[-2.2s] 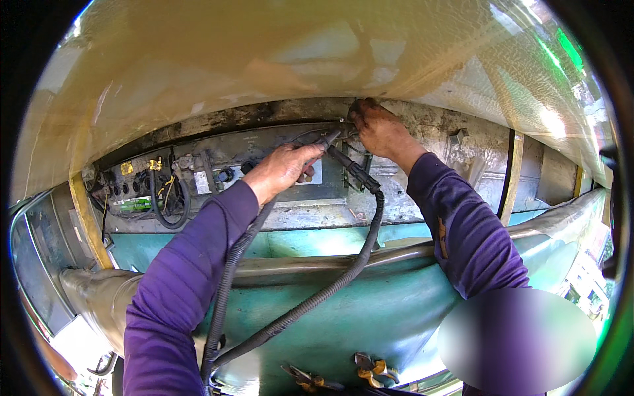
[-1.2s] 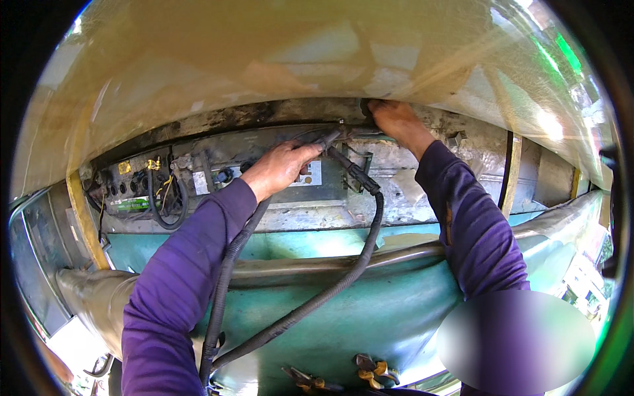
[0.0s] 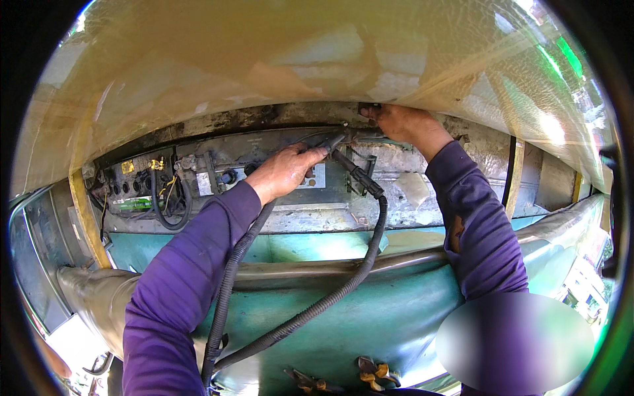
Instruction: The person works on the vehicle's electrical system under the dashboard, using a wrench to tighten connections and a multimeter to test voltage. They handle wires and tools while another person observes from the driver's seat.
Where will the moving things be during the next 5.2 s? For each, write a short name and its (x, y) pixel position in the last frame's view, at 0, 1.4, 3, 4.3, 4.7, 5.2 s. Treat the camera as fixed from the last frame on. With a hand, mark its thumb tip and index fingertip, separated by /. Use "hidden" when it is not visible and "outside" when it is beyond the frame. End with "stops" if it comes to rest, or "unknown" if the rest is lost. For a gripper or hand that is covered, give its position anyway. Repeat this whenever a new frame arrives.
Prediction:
black corrugated cable with red end: (234, 260) (216, 259) (290, 272) (285, 268) (305, 273) (318, 276)
black corrugated cable with terminal clamp: (369, 259) (367, 259) (389, 258) stops
short black rubber sleeve: (332, 143) (328, 145) (345, 142) stops
left hand: (326, 149)/(319, 164) (324, 144)/(307, 164) (339, 155)/(323, 161) (335, 159)/(327, 175) (329, 174)/(319, 173) (324, 172)/(318, 170)
right hand: (362, 112)/(371, 94) (344, 143)/(345, 132) (360, 144)/(357, 130) stops

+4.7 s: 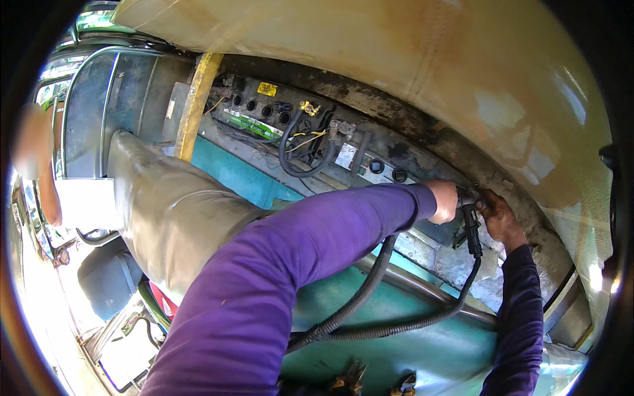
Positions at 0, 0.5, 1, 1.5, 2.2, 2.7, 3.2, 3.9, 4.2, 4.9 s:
black corrugated cable with red end: (371, 281) (381, 290) (360, 278) (363, 267) (342, 262) (325, 264) (336, 273) (354, 280) (312, 218) (358, 250)
black corrugated cable with terminal clamp: (457, 306) (454, 303) (455, 302) (454, 298) (439, 304) (432, 301) stops
short black rubber sleeve: (464, 194) (465, 195) (460, 193) (446, 198) (454, 190) (447, 195) (451, 194) (456, 193) (447, 202) (418, 227)
left hand: (446, 215)/(436, 209) (443, 212)/(437, 207) (443, 211)/(439, 192) (358, 174)/(346, 132) (459, 207)/(444, 187) (437, 212)/(428, 201) (438, 202)/(432, 197) (446, 205)/(427, 193) (442, 197)/(427, 203) (452, 185)/(451, 170)

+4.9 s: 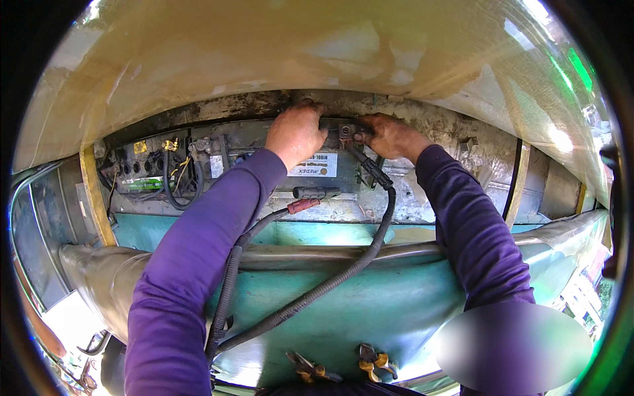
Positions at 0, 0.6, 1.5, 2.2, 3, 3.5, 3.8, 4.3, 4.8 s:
black corrugated cable with terminal clamp: (372, 252) (376, 254) (376, 254) (375, 258) (377, 256) (376, 253) (370, 252) (355, 248) (349, 239)
left hand: (327, 133)/(322, 119) (337, 131)/(334, 122) (347, 141)/(341, 121) (347, 142)/(337, 119) (342, 138)/(341, 124) (344, 140)/(343, 124) (343, 136)/(340, 124) (340, 131)/(333, 123) (337, 129)/(329, 121)
right hand: (355, 136)/(357, 122) (358, 137)/(360, 124) (357, 135)/(360, 120) (356, 134)/(361, 123) (357, 142)/(364, 122) (358, 140)/(363, 123) (355, 139)/(363, 124) (351, 133)/(359, 118) (416, 119)/(418, 110)

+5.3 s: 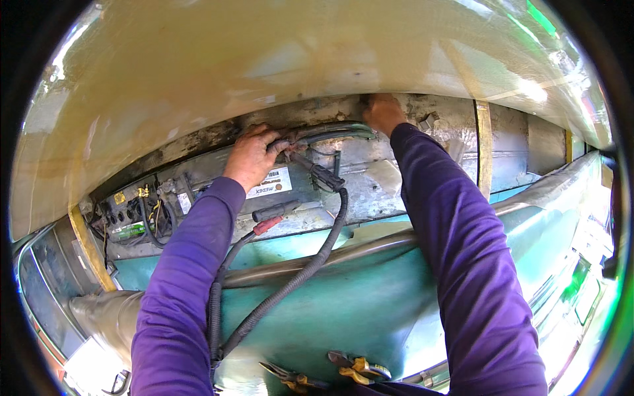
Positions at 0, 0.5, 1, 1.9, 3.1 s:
black corrugated cable with terminal clamp: (324, 251) (326, 251) (329, 252) (330, 252) (356, 231)
left hand: (285, 144)/(276, 136) (285, 141)/(275, 131) (286, 143)/(277, 134) (290, 143)/(279, 135) (277, 171)/(268, 139)
right hand: (364, 109)/(370, 97) (365, 168)/(364, 164) (361, 166)/(358, 160) (362, 189)/(359, 171) (311, 132)/(313, 120)

